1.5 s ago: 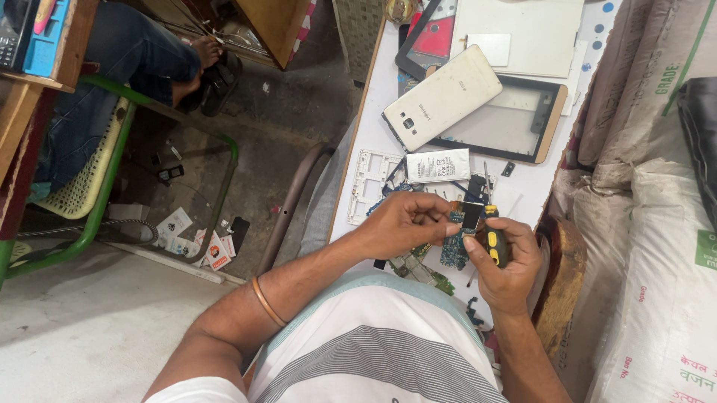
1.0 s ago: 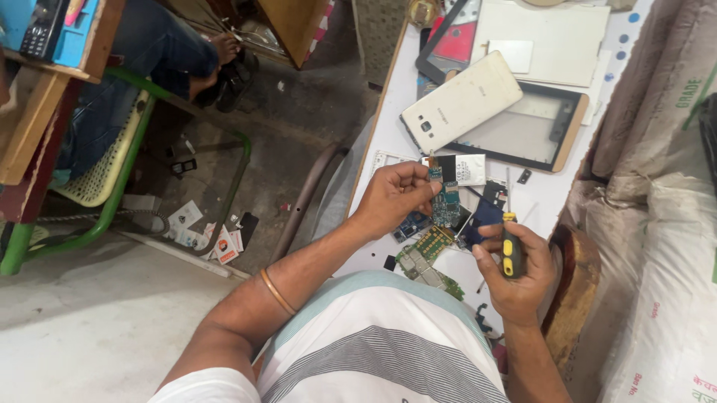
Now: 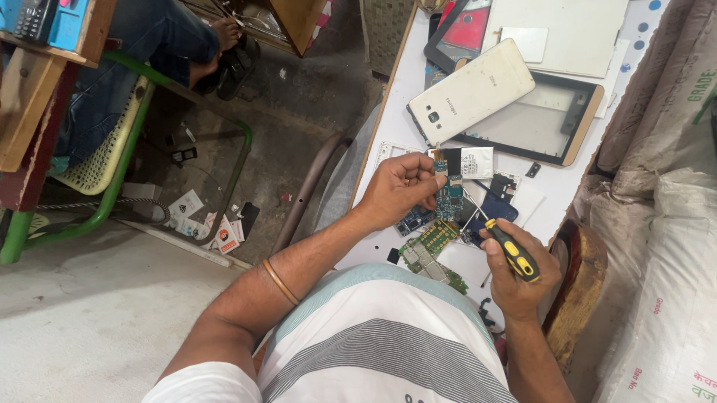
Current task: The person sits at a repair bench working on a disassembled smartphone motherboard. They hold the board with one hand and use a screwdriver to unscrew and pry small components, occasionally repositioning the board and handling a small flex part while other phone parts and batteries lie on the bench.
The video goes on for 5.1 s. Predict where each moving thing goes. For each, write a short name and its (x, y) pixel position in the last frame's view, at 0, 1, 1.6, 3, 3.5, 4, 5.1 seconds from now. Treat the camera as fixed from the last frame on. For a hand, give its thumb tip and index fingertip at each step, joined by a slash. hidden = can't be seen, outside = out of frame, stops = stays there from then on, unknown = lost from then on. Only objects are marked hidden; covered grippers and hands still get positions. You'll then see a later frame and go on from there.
yellow and black screwdriver: (502, 240) (483, 243) (488, 244) (518, 242) (503, 244) (491, 249) (490, 247)
right hand: (491, 240)/(500, 221) (472, 245)/(481, 227) (479, 247)/(487, 229) (511, 243)/(514, 229) (492, 245)/(498, 230) (485, 250)/(489, 234) (483, 249)/(486, 232)

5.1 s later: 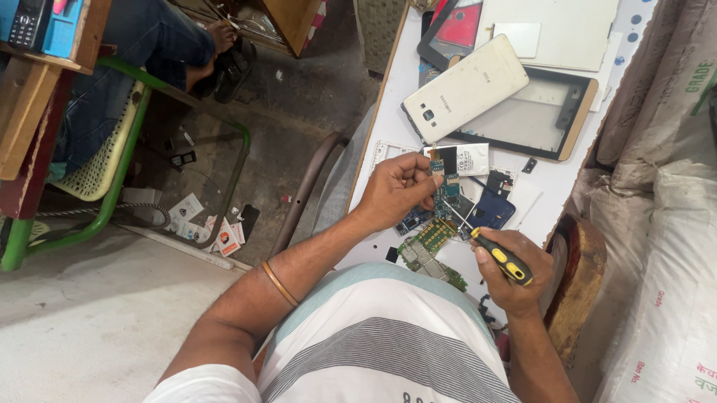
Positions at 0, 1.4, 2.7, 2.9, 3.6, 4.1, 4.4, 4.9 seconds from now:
yellow and black screwdriver: (488, 244) (481, 246) (509, 233) (509, 223) (525, 215) (520, 215) (498, 226) (487, 230)
right hand: (481, 246)/(484, 228) (475, 248)/(479, 231) (500, 234)/(501, 219) (501, 215)/(499, 201) (516, 194)/(517, 182) (510, 201)/(520, 181) (485, 213)/(490, 188) (478, 226)/(481, 207)

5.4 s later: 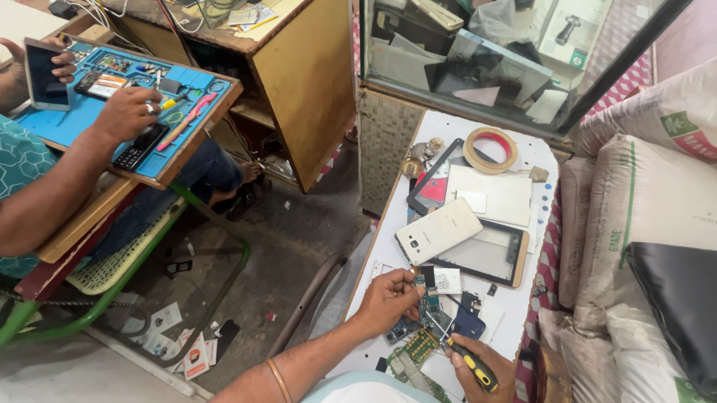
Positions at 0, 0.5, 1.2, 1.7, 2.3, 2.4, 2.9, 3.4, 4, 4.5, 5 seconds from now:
teal smartphone motherboard: (428, 297) (427, 295) (457, 347) (461, 358) (466, 365) (466, 364) (469, 358) (467, 337) (465, 330) (462, 328) (457, 328)
yellow and black screwdriver: (464, 356) (473, 357) (486, 342) (488, 355) (492, 352) (491, 351) (499, 348) (501, 338) stops
left hand: (422, 290)/(421, 288) (421, 289)/(420, 289) (451, 348)/(451, 341) (452, 374)/(463, 345) (455, 378)/(471, 358) (455, 375)/(472, 357) (458, 365)/(465, 348) (449, 328)/(450, 321) (445, 328)/(450, 307) (441, 323)/(446, 305) (436, 321)/(441, 303)
right hand: (457, 356)/(457, 339) (468, 353)/(466, 336) (468, 335)/(477, 322) (464, 348)/(476, 330) (463, 350)/(474, 327) (462, 347)/(474, 323) (477, 335)/(491, 319) (478, 338)/(486, 324) (481, 343)/(478, 337) (483, 341)/(477, 338) (481, 348)/(498, 337)

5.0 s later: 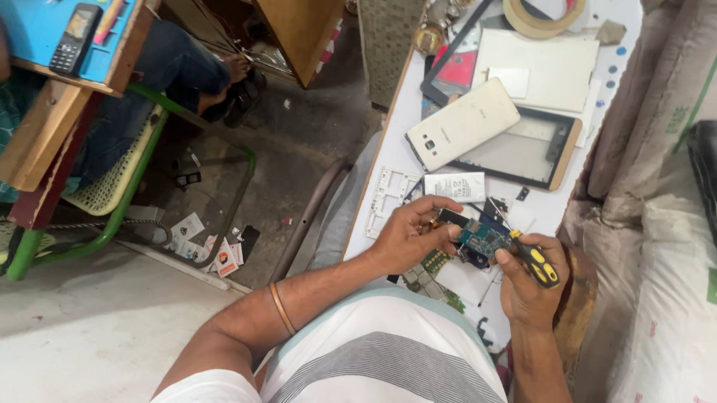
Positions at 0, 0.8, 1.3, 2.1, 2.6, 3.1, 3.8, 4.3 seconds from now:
teal smartphone motherboard: (477, 236) (474, 241) (473, 241) (462, 237) (467, 254) (478, 251) stops
yellow and black screwdriver: (527, 249) (525, 251) (525, 252) (497, 250) (487, 250) (508, 244) (506, 249) (502, 250)
left hand: (455, 232)/(460, 211) (455, 257)/(464, 219) (450, 257)/(462, 220) (445, 230)/(452, 196) (457, 264)/(480, 222) (465, 236)/(464, 230) (461, 230)/(462, 230) (459, 231)/(458, 231)
right hand: (503, 255)/(523, 243) (500, 254)/(519, 239) (500, 255)/(518, 240) (477, 239)/(487, 230) (463, 247)/(476, 232) (479, 240)/(496, 226) (480, 248)/(496, 234) (478, 250)/(493, 237)

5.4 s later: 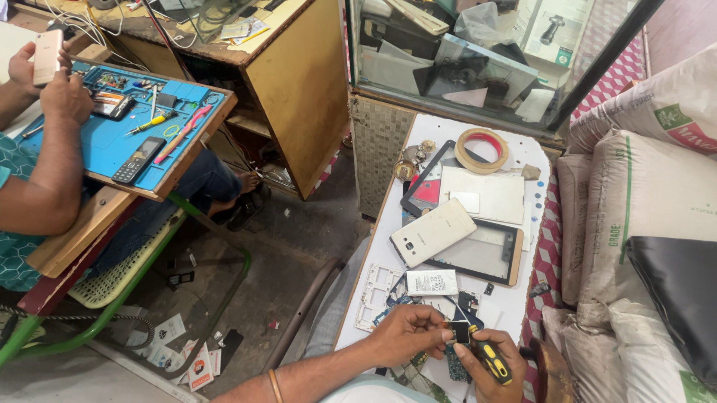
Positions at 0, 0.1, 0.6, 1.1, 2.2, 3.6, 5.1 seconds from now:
left hand: (446, 333)/(446, 335) (445, 332)/(445, 335) (446, 333)/(447, 334) (445, 331)/(446, 334) (444, 331)/(443, 322) (444, 326)/(443, 320) (443, 325)/(446, 328)

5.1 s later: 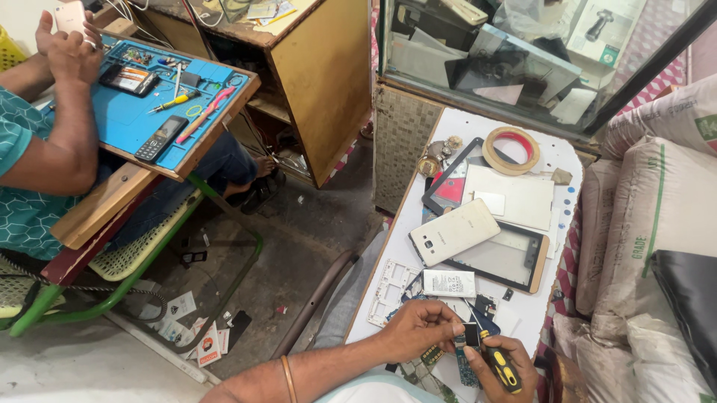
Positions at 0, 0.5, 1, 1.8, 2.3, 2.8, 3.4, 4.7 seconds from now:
teal smartphone motherboard: (468, 349) (468, 351) (468, 351) (464, 332) (474, 335) (454, 292) stops
yellow and black screwdriver: (494, 353) (494, 353) (497, 354) (493, 352) (516, 349) (515, 348) (484, 353) (472, 354)
left hand: (457, 327)/(460, 330) (453, 321)/(458, 326) (457, 334)/(459, 336) (445, 308)/(446, 310) (452, 337)/(449, 333) (429, 293)/(430, 295) (425, 292)/(423, 297) (421, 292)/(418, 297)
right hand: (471, 350)/(484, 337) (469, 351)/(484, 338) (471, 349)/(486, 337) (472, 348)/(484, 335) (493, 341)/(511, 331) (495, 344)/(509, 331) (470, 356)/(485, 332) (460, 356)/(469, 334)

